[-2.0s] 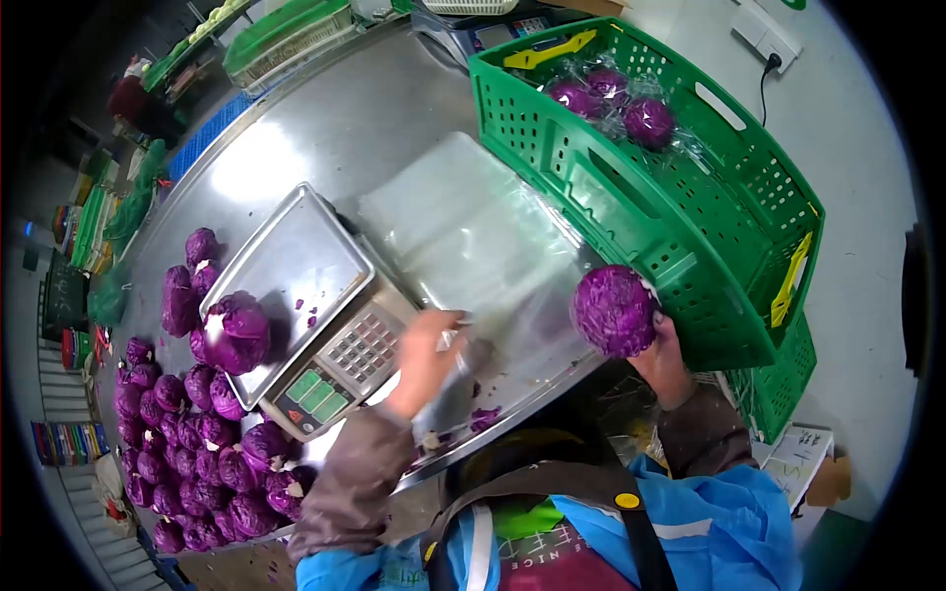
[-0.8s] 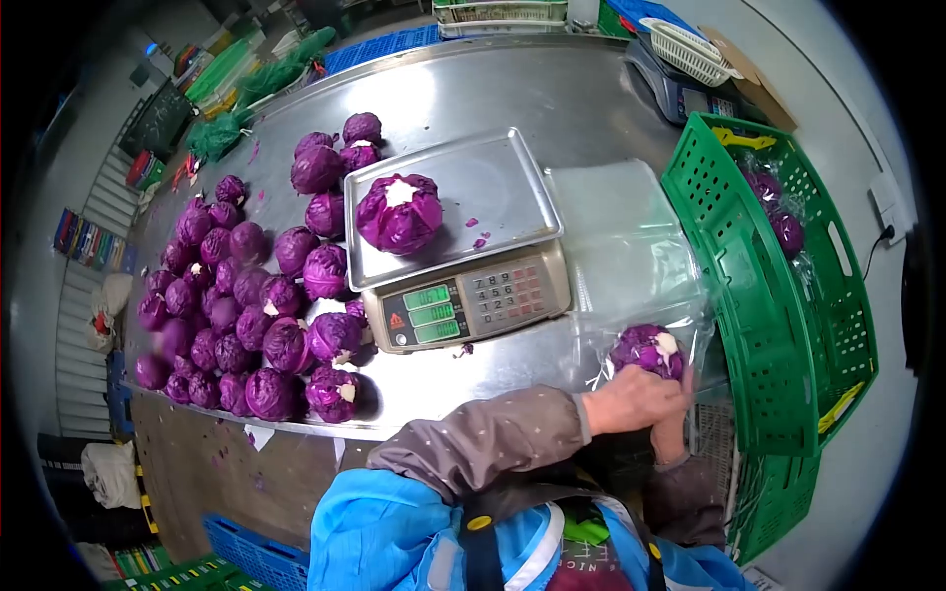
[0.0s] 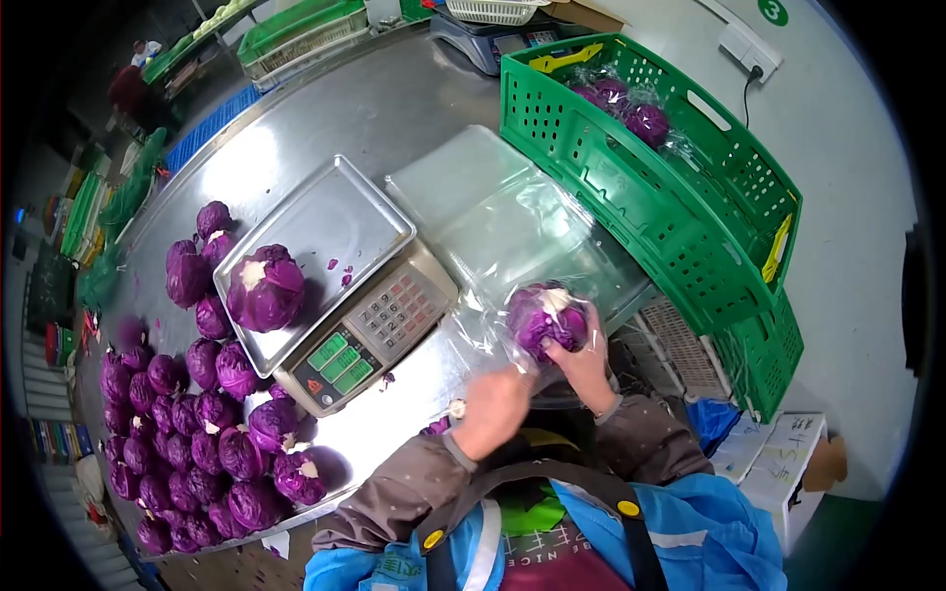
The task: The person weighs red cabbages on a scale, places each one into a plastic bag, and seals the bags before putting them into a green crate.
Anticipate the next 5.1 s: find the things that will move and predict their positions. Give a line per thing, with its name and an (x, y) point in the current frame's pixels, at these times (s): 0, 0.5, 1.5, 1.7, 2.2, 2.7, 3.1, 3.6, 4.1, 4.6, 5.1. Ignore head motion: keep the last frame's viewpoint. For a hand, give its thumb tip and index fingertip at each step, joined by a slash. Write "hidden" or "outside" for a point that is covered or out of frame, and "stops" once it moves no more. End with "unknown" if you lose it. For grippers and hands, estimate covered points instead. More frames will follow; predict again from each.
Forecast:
red cabbage: (547, 321) (514, 346) (514, 346) (514, 346) (512, 354) (480, 371) (475, 379) (483, 377) (473, 372) (469, 371) (487, 378)
clear plastic bag: (528, 303) (516, 345) (513, 355) (516, 354) (514, 345) (480, 352) (487, 362) (501, 359) (479, 362) (474, 372) (479, 383)
left hand: (536, 378)/(526, 384) (496, 412)/(505, 414) (438, 410)/(438, 389) (437, 403)/(441, 386) (449, 351)/(450, 337) (371, 340)/(376, 331) (454, 384)/(433, 350) (442, 393)/(425, 362) (411, 374)/(417, 391) (425, 386)/(395, 349) (456, 364)/(455, 350)
right hand: (545, 337)/(579, 293) (554, 352)/(563, 335) (662, 446)/(656, 424) (591, 399)/(571, 388) (594, 331)/(589, 325) (578, 316)/(560, 318) (568, 328)/(551, 327) (593, 330)/(576, 336) (530, 316)/(538, 309) (510, 346)/(505, 326) (507, 382)/(484, 332)

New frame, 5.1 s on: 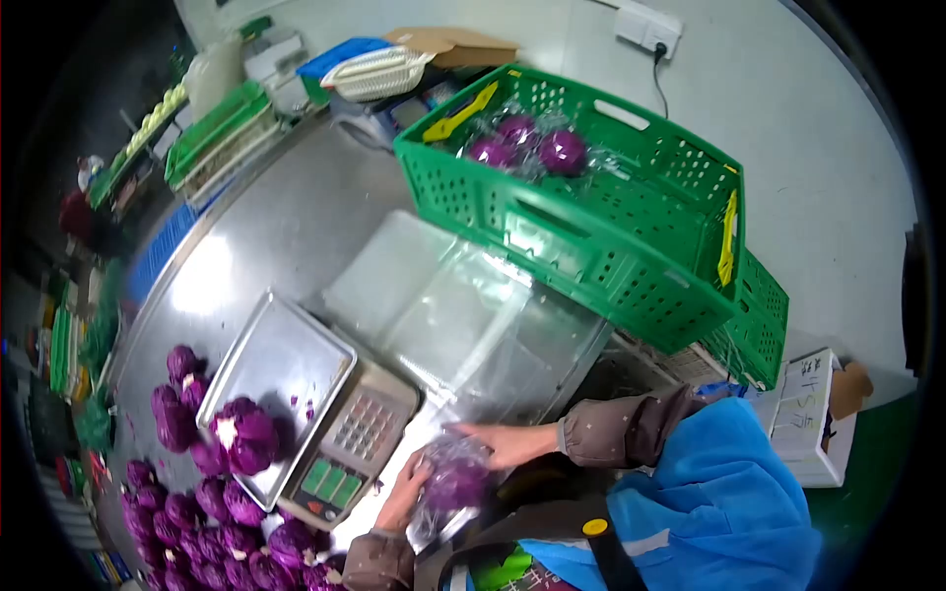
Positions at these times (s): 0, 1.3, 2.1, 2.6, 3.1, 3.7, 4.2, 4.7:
red cabbage: (455, 479) (544, 173) stops
red cabbage: (245, 436) (245, 436) (244, 434) (406, 358) (555, 354) (620, 389) (619, 390) (601, 397)
clear plastic bag: (452, 482) (548, 173) stops
clear plastic bag: hidden hidden hidden hidden (478, 357) (496, 349) (485, 327) (480, 327)
left hand: (430, 464)/(428, 448) (382, 430)/(386, 418) (207, 444)/(217, 424) (324, 442)/(320, 403) (464, 426)/(467, 414) (448, 363)/(446, 345) (465, 359)/(453, 330) (442, 348)/(440, 340)
right hand: (476, 477)/(445, 433) (593, 159)/(600, 170) (239, 473)/(236, 404) (424, 369)/(409, 333) (606, 338)/(536, 352) (664, 369)/(604, 374) (607, 439)/(602, 385) (638, 391)/(596, 383)

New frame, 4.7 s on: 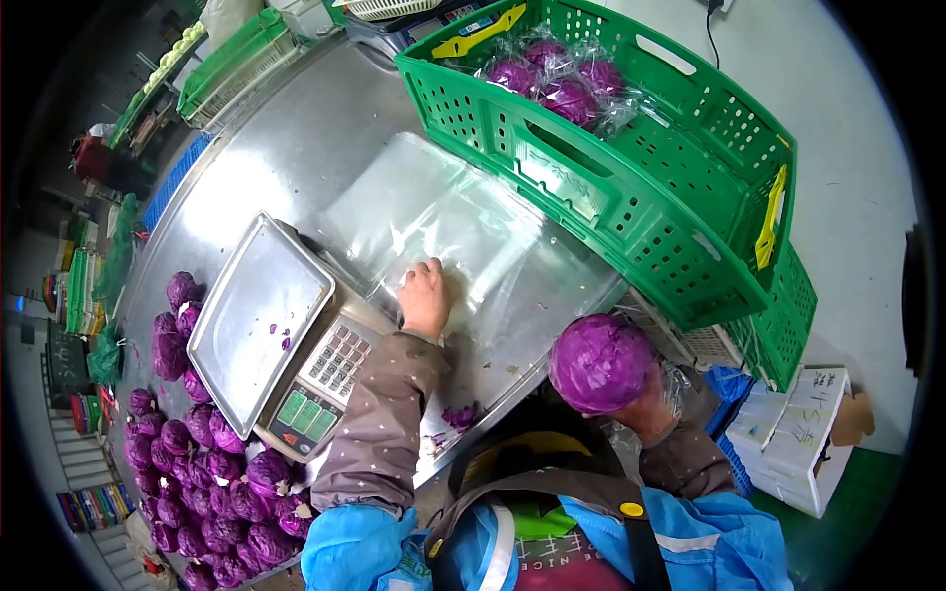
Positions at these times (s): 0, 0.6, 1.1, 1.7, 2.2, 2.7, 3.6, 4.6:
red cabbage: (602, 363) (508, 353) (494, 356) (398, 336) (407, 386) (385, 412) (385, 412) (411, 395)
clear plastic bag: (473, 263) (451, 306) (447, 333) (343, 395) (400, 447) (394, 474) (397, 454) (395, 393)
left hand: (434, 281)/(433, 272) (440, 341)/(455, 337) (498, 405)/(511, 385) (269, 296)/(282, 276) (380, 445)/(324, 397) (417, 495)/(449, 497) (378, 497)/(392, 483) (372, 421)/(384, 433)
right hand: (643, 368)/(598, 346) (550, 354)/(512, 336) (528, 368)/(528, 348) (472, 297)/(482, 292) (496, 408)/(507, 407) (434, 508)/(417, 495) (642, 450)/(635, 423) (407, 314)/(425, 304)

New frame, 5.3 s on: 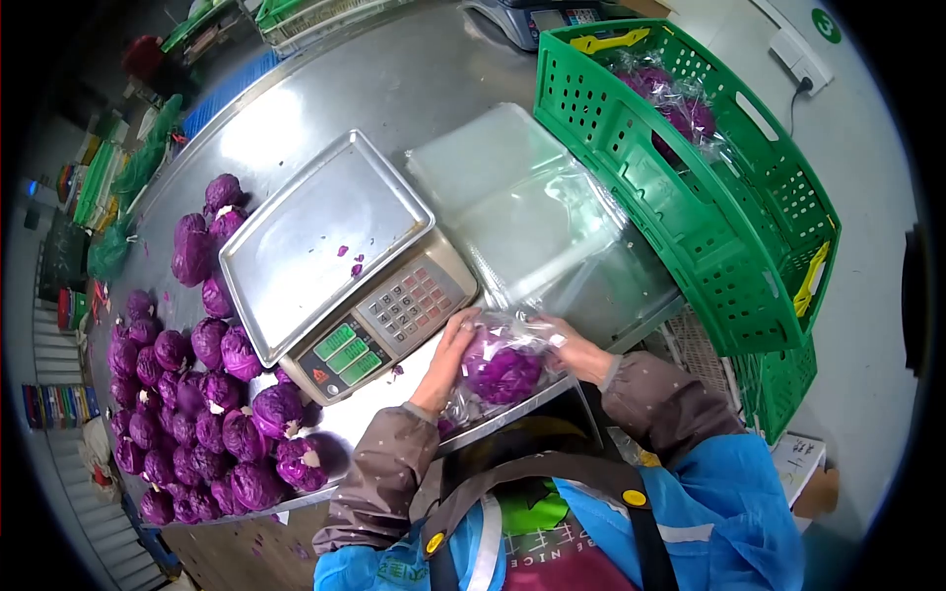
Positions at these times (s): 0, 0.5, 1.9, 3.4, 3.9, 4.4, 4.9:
red cabbage: (503, 363) (615, 370) hidden hidden hidden hidden hidden
red cabbage: hidden hidden (91, 380) (104, 367) (111, 355) (197, 295) (240, 301)
clear plastic bag: (500, 366) (588, 366) hidden hidden hidden hidden hidden
left hand: (472, 328)/(481, 321) (544, 307)/(581, 321) (457, 329)/(475, 317) (127, 357)/(99, 355) (110, 351)/(109, 351) (204, 304)/(184, 273) (220, 310)/(211, 276)
right hand: (537, 322)/(528, 328) (627, 365)/(618, 241) (683, 168)/(696, 161) (412, 271)/(406, 254) (439, 257)/(434, 242) (355, 342)/(355, 319) (449, 448)/(434, 422)

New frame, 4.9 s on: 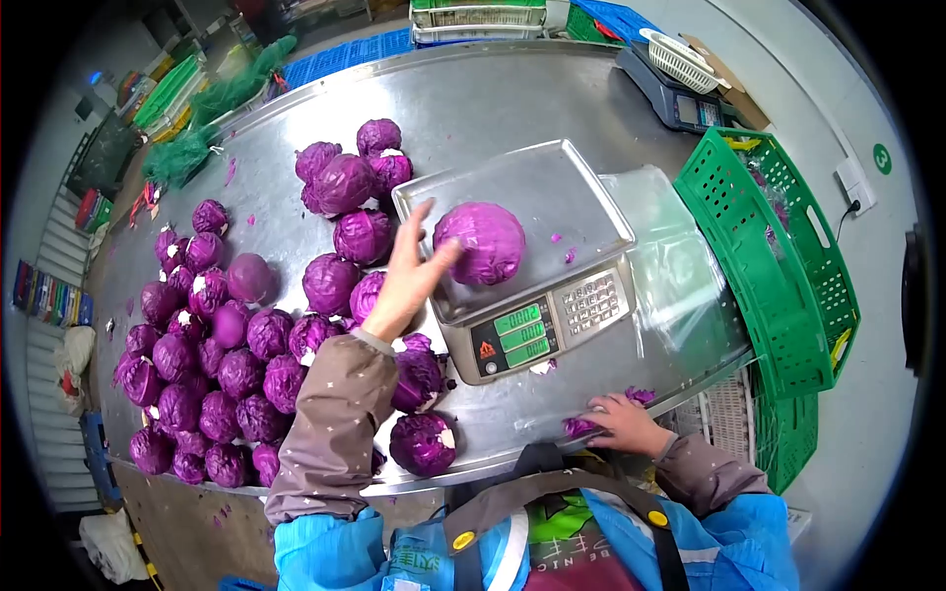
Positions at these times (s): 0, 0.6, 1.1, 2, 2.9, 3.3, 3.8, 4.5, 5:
red cabbage: (479, 244) (480, 241) (501, 239) (728, 375) (704, 345) (664, 364) (664, 337) (662, 325) (682, 332)
clear plastic bag: hidden hidden (703, 281) (704, 278) (763, 284) (715, 320) (702, 308) (724, 318) (765, 347)
left hand: (458, 243)/(429, 205) (369, 233)/(369, 219) (449, 202)/(474, 204) (660, 287)/(664, 276) (735, 337)/(754, 328) (726, 406)/(745, 400) (688, 320)/(690, 312) (687, 290)/(687, 286) (708, 277)/(706, 264)
right hand: (594, 444)/(586, 418) (629, 354)/(625, 338) (506, 264)/(542, 206) (768, 376)/(740, 357) (748, 344)/(717, 333) (710, 369)/(700, 356) (687, 352)/(688, 350) (714, 334)/(707, 335) (766, 359)/(759, 372)

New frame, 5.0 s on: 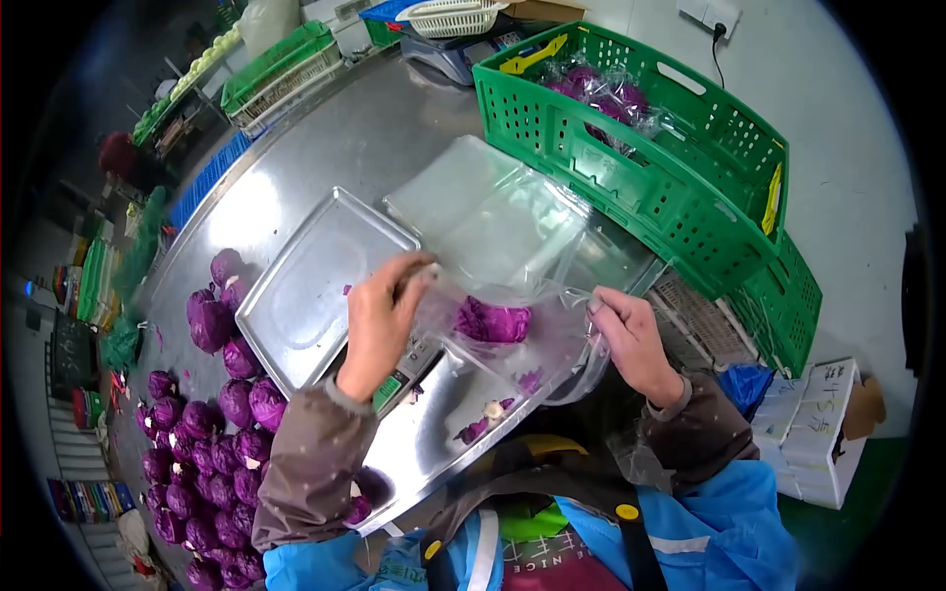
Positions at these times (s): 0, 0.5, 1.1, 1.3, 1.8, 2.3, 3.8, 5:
red cabbage: (495, 315) (478, 336) (478, 336) (478, 336) (478, 336) (507, 370) (632, 88) hidden
clear plastic bag: (510, 328) (500, 383) (466, 391) (467, 399) (491, 372) (500, 362) (628, 62) hidden
left hand: (425, 273)/(423, 258) (477, 434)/(507, 440) (461, 446)/(495, 445) (431, 431)/(479, 430) (453, 394)/(418, 373) (443, 411)/(456, 419) (541, 181)/(551, 180) (373, 389)/(381, 376)
right hand: (593, 306)/(596, 324) (587, 335)/(589, 341) (486, 470)/(477, 457) unknown

